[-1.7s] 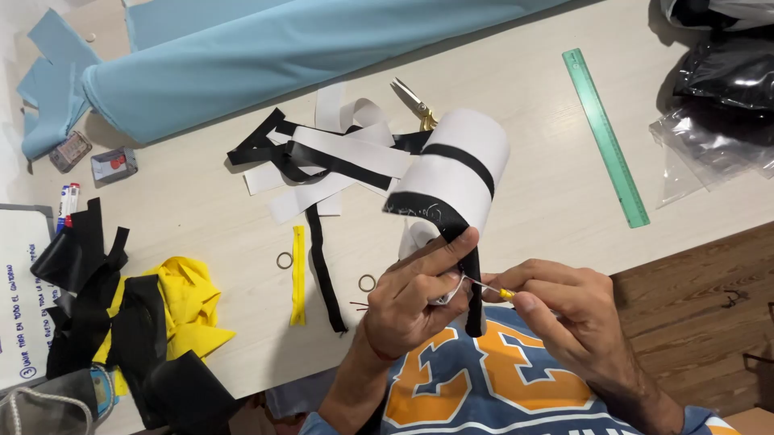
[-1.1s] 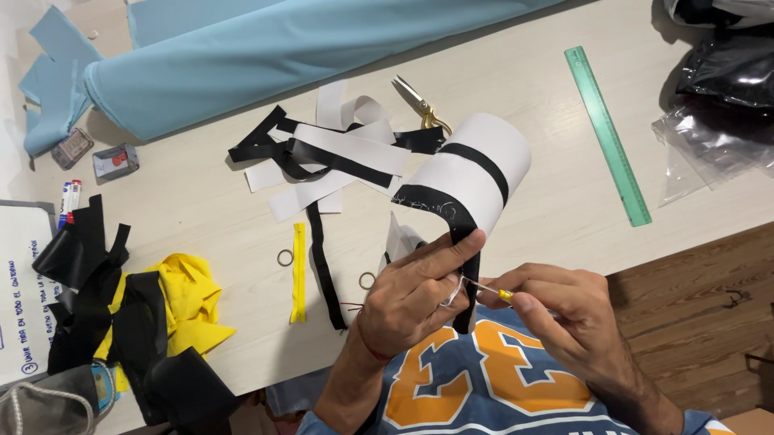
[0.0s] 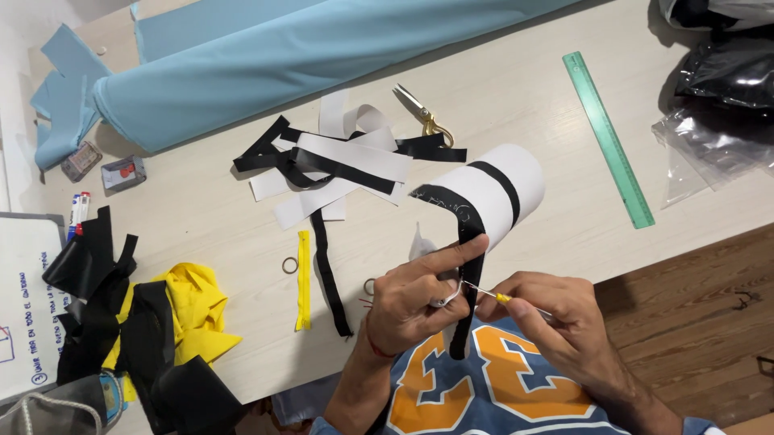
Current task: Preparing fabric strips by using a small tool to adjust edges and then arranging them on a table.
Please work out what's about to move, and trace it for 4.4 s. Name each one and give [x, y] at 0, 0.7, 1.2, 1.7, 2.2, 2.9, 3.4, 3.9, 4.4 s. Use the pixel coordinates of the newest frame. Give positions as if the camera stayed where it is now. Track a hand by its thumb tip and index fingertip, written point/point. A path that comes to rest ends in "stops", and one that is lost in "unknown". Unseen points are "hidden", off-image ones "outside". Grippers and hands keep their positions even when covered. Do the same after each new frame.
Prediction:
white fabric piece with black stripes: [474, 217] [488, 224] [469, 208] [480, 214] [478, 210] [493, 204] [518, 224] [473, 235] [449, 220]
yellow-handled seam ripper: [502, 298] [500, 295] [502, 294] [501, 297] [503, 294] [570, 199] [635, 186] [597, 168] [503, 298]
left hand: [470, 290]/[439, 306] [476, 297]/[442, 306] [471, 277]/[430, 306] [472, 297]/[434, 311] [467, 279]/[426, 307] [475, 285]/[447, 301] [481, 262]/[479, 256] [466, 277]/[453, 284] [463, 282]/[451, 281]
right hand: [508, 298]/[486, 319] [508, 295]/[488, 316] [512, 290]/[486, 308] [511, 295]/[490, 318] [509, 293]/[489, 309] [560, 245]/[534, 200] [535, 234]/[595, 183] [556, 182]/[569, 171] [495, 297]/[511, 303]

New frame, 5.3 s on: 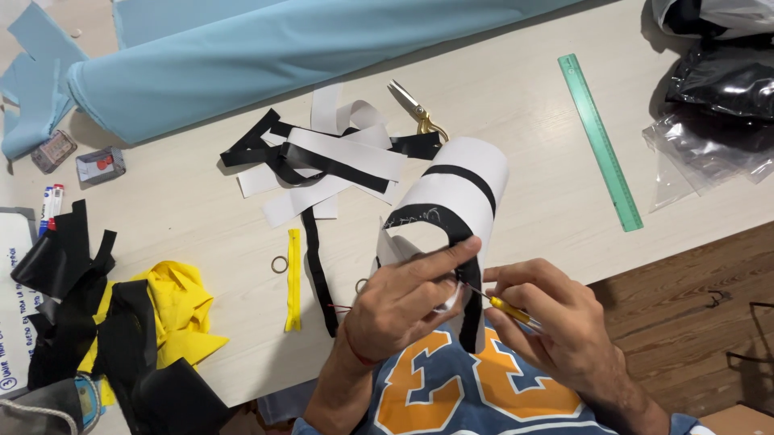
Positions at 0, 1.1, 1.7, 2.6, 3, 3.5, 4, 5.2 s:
white fabric piece with black stripes: [444, 220] [459, 210] [471, 212] [568, 229] [606, 223] [621, 150] [609, 147] [599, 148]
yellow-handled seam ripper: [502, 306] [502, 299] [570, 237] [672, 133] [660, 233] [665, 224] [643, 223] [641, 231]
left hand: [467, 291]/[443, 300] [468, 289]/[434, 308] [475, 300]/[435, 311] [541, 259]/[535, 270] [581, 242]/[572, 257] [629, 208]/[627, 225] [658, 190]/[631, 206] [619, 208]/[594, 233]
right hand: [487, 311]/[508, 309] [493, 300]/[510, 311] [558, 265]/[544, 244] [594, 169]/[643, 146] [648, 232]/[650, 238] [676, 217]/[659, 239] [639, 217]/[637, 235] [630, 222]/[632, 239]

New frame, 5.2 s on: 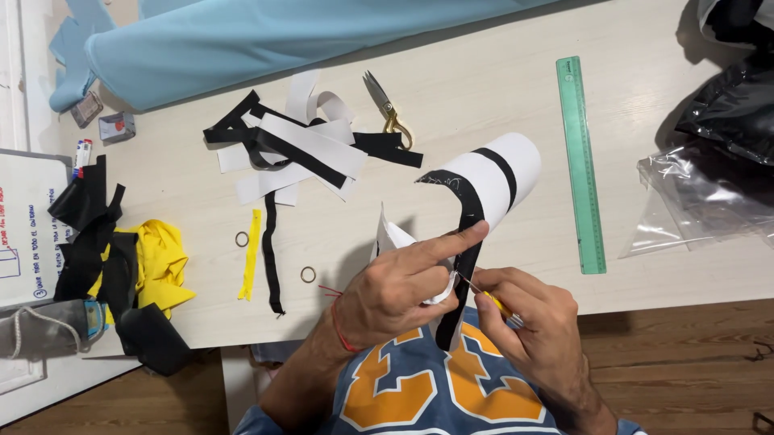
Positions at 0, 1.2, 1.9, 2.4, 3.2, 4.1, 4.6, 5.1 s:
white fabric piece with black stripes: [466, 205] [492, 223] [481, 260] [460, 294] [432, 277] [448, 257] [450, 257] [464, 258]
yellow-handled seam ripper: [493, 301] [549, 192] [593, 174] [522, 293] [482, 374] [493, 362] [495, 358] [495, 354]
left hand: [460, 276]/[413, 300] [458, 289]/[437, 297] [450, 275]/[444, 270] [422, 313]/[405, 331] [428, 348]/[410, 363] [450, 333]/[427, 352] [455, 332]/[430, 353] [466, 345]/[413, 359]
right hand: [482, 289]/[486, 307] [517, 232]/[522, 190] [520, 197]/[571, 191] [515, 296]/[520, 280] [487, 375]/[507, 392] [499, 365]/[505, 386] [500, 361]/[502, 377] [503, 362]/[492, 364]

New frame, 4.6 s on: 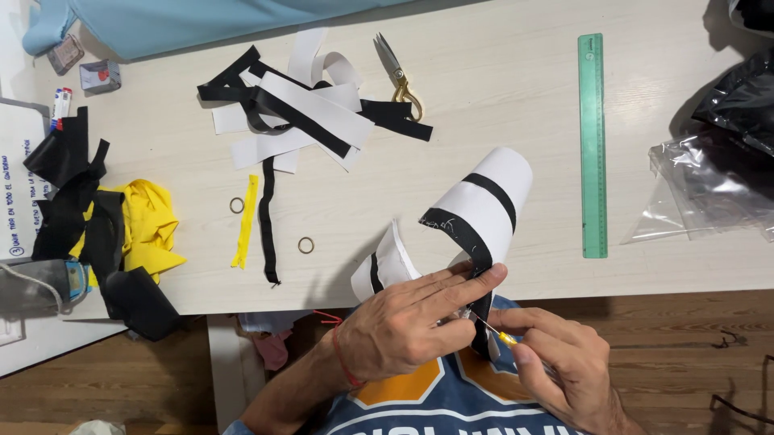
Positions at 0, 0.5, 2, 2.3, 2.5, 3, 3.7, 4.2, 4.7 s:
white fabric piece with black stripes: [469, 236] [483, 237] [437, 199] [470, 254] [467, 252] [410, 232] [419, 216] [398, 245] [403, 306]
yellow-handled seam ripper: [508, 340] [508, 336] [517, 211] [525, 228] [520, 237] [498, 207] [433, 254] [455, 328] [520, 262]
left hand: [474, 312]/[446, 331] [484, 326]/[428, 337] [442, 263]/[462, 255] [437, 257]/[420, 207] [460, 284]/[433, 230] [365, 218]/[374, 201] [371, 235]/[393, 243] [367, 266]/[370, 263] [364, 314]/[360, 297]
right hand: [516, 342]/[513, 358] [517, 344]/[502, 345] [473, 240]/[503, 229] [484, 245]/[504, 244] [483, 258]/[506, 254] [452, 238]/[484, 229] [383, 259]/[410, 264] [410, 311]/[428, 319] [454, 283]/[499, 283]

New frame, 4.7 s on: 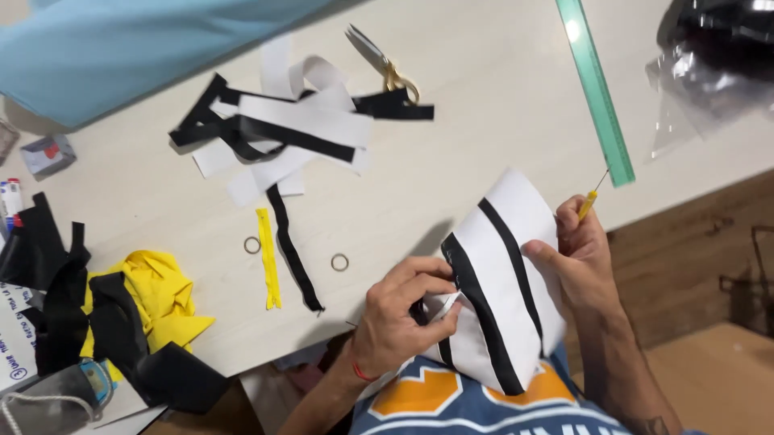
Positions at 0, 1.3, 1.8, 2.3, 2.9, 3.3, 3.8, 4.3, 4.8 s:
white fabric piece with black stripes: [490, 284] [480, 285] [481, 285] [500, 279] [523, 257] [488, 191] [473, 159] [467, 161] [465, 167]
yellow-handled seam ripper: [588, 203] [547, 382] [554, 378] [556, 362] [585, 191] [558, 132] [467, 189] [476, 196] [472, 196]
left hand: [461, 305]/[454, 290] [483, 353]/[476, 357] [491, 355]/[477, 370] [524, 359]/[503, 360] [526, 296]/[523, 291] [459, 189]/[456, 191] [448, 180]/[447, 180] [446, 184]/[443, 189] [445, 184]/[445, 187]
right hand: [525, 246]/[570, 230] [559, 376]/[553, 395] [572, 372]/[551, 385] [579, 365]/[558, 386] [604, 199]/[553, 206] [507, 159]/[537, 132] [462, 191]/[480, 197] [471, 196]/[487, 204] [468, 195]/[480, 199]

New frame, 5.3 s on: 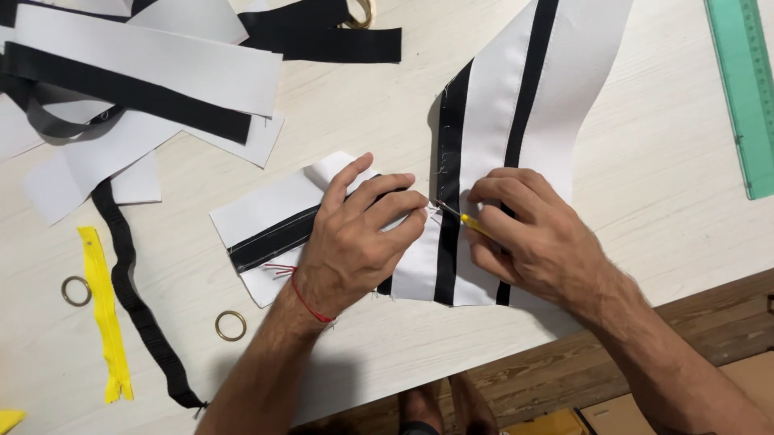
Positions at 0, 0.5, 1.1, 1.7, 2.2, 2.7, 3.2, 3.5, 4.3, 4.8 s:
white fabric piece with black stripes: [466, 169] [462, 175] [460, 177] [460, 178] [455, 184] [454, 185] [451, 186] [450, 187] [449, 191] [443, 183]
yellow-handled seam ripper: [472, 222] [473, 231] [468, 233] [461, 230] [466, 243] [457, 237] [464, 247] [466, 251] [460, 212] [462, 249]
left hand: [413, 210]/[419, 218] [415, 214]/[419, 218] [414, 222]/[400, 234] [420, 226]/[405, 237] [405, 230]/[397, 239] [426, 229]/[417, 218] [408, 233]/[395, 245] [411, 230]/[400, 242] [403, 249]/[407, 248] [425, 246]/[411, 240]
right hand: [473, 221]/[490, 229] [479, 229]/[491, 235] [476, 232]/[495, 238] [463, 235]/[480, 228] [480, 241]/[490, 248] [462, 239]/[475, 234] [472, 248]/[483, 248] [477, 249]/[487, 253] [458, 228]/[470, 220] [458, 255]/[480, 264]

